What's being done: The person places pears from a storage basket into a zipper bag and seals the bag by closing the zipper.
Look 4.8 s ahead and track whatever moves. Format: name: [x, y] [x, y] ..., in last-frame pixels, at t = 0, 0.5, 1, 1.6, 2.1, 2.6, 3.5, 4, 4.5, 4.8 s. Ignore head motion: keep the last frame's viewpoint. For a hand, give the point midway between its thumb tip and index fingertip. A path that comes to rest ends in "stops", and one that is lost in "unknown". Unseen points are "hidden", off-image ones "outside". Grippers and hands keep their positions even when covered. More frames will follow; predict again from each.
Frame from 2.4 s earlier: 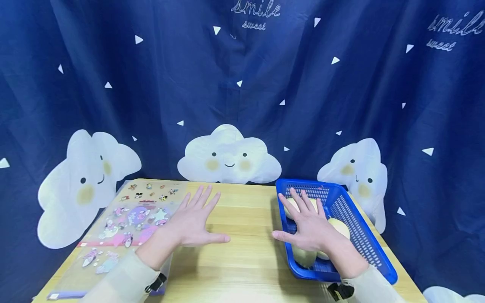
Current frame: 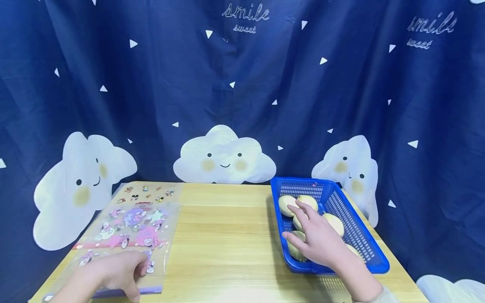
clear unicorn bag with purple zipper: [121, 243] [131, 237] [186, 240] [227, 218] [233, 199] [234, 200] [238, 197] stops
pale yellow pear: [297, 247] [297, 247] [297, 247] [297, 247] [297, 247] [297, 247] [297, 247] [296, 244] [294, 240] [300, 217]
left hand: [139, 285] [152, 266] [213, 199] [238, 183] unknown
right hand: [284, 220] [285, 216] [266, 202] [246, 196] [261, 189] [267, 186] [281, 187] [289, 240] [292, 245] [293, 219]

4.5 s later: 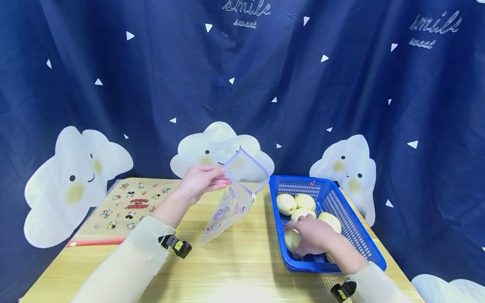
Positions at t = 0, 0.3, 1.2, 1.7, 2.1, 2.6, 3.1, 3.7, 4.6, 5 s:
pale yellow pear: [293, 241] [299, 218] [271, 160] [250, 170] [250, 177] [222, 221] stops
pale yellow pear: [316, 240] [316, 240] [316, 240] [316, 240] [316, 240] [316, 240] [316, 240] [316, 238] [315, 237] [318, 228]
left hand: [224, 171] [224, 170] [226, 170] [229, 169] [235, 166] [229, 165] [223, 167] [218, 168] stops
right hand: [290, 245] [291, 218] [269, 161] [249, 168] [247, 171] [281, 172] [303, 200] [316, 229] [317, 235] [319, 226]

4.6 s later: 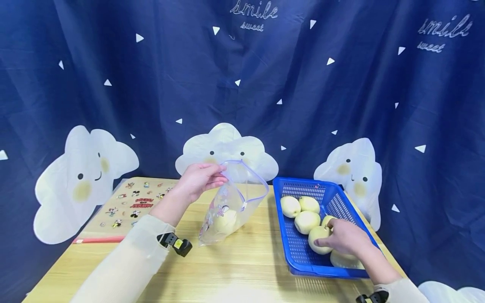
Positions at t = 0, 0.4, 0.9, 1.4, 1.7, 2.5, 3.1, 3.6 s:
pale yellow pear: [320, 240] [323, 230] [319, 199] [290, 174] [270, 168] [244, 180] [241, 210] [227, 226]
right hand: [322, 238] [324, 229] [318, 196] [290, 171] [270, 165] [242, 178] [252, 181] [302, 196]

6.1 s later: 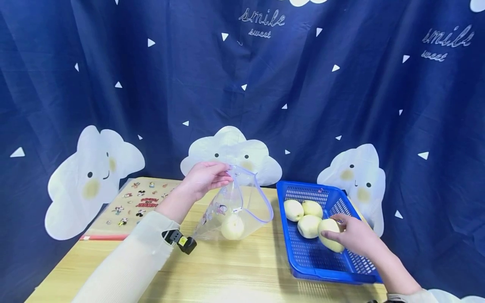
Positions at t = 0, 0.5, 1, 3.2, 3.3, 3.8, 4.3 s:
pale yellow pear: [331, 236] [309, 193] [269, 177] [237, 205] stops
pale yellow pear: [336, 232] [336, 232] hidden [337, 232] [338, 230] [329, 203] [304, 184]
right hand: [327, 226] [306, 185] [265, 170] [332, 229] [333, 227] [327, 198] [301, 179]

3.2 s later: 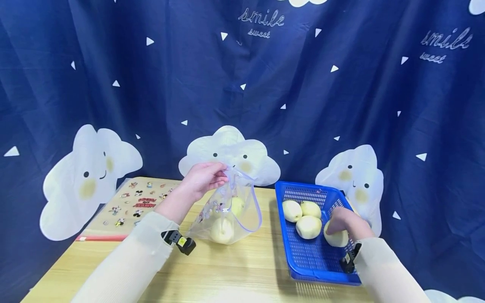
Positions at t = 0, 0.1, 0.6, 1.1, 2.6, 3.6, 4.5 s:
clear unicorn bag with purple zipper: [228, 210] [229, 210] [230, 209] [230, 209] [233, 205] [245, 216] [248, 210]
pale yellow pear: [336, 233] [336, 231] [328, 204] [303, 185] hidden hidden hidden
left hand: [226, 169] [227, 169] [228, 169] [228, 169] [236, 169] [220, 175] [215, 178]
right hand: [330, 230] [331, 228] [325, 199] [299, 179] [228, 220] [273, 200] [286, 191]

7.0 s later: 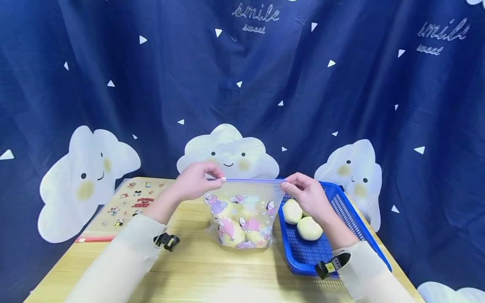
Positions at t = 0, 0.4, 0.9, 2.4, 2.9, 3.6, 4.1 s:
clear unicorn bag with purple zipper: [243, 213] [242, 212] [242, 212] [239, 216] [242, 209] [242, 184] [243, 184]
left hand: [222, 182] [196, 181] [202, 188] [205, 200] [207, 189] [211, 167] [211, 167]
right hand: [282, 186] [285, 185] [277, 192] [270, 212] [273, 201] [268, 176] [268, 180]

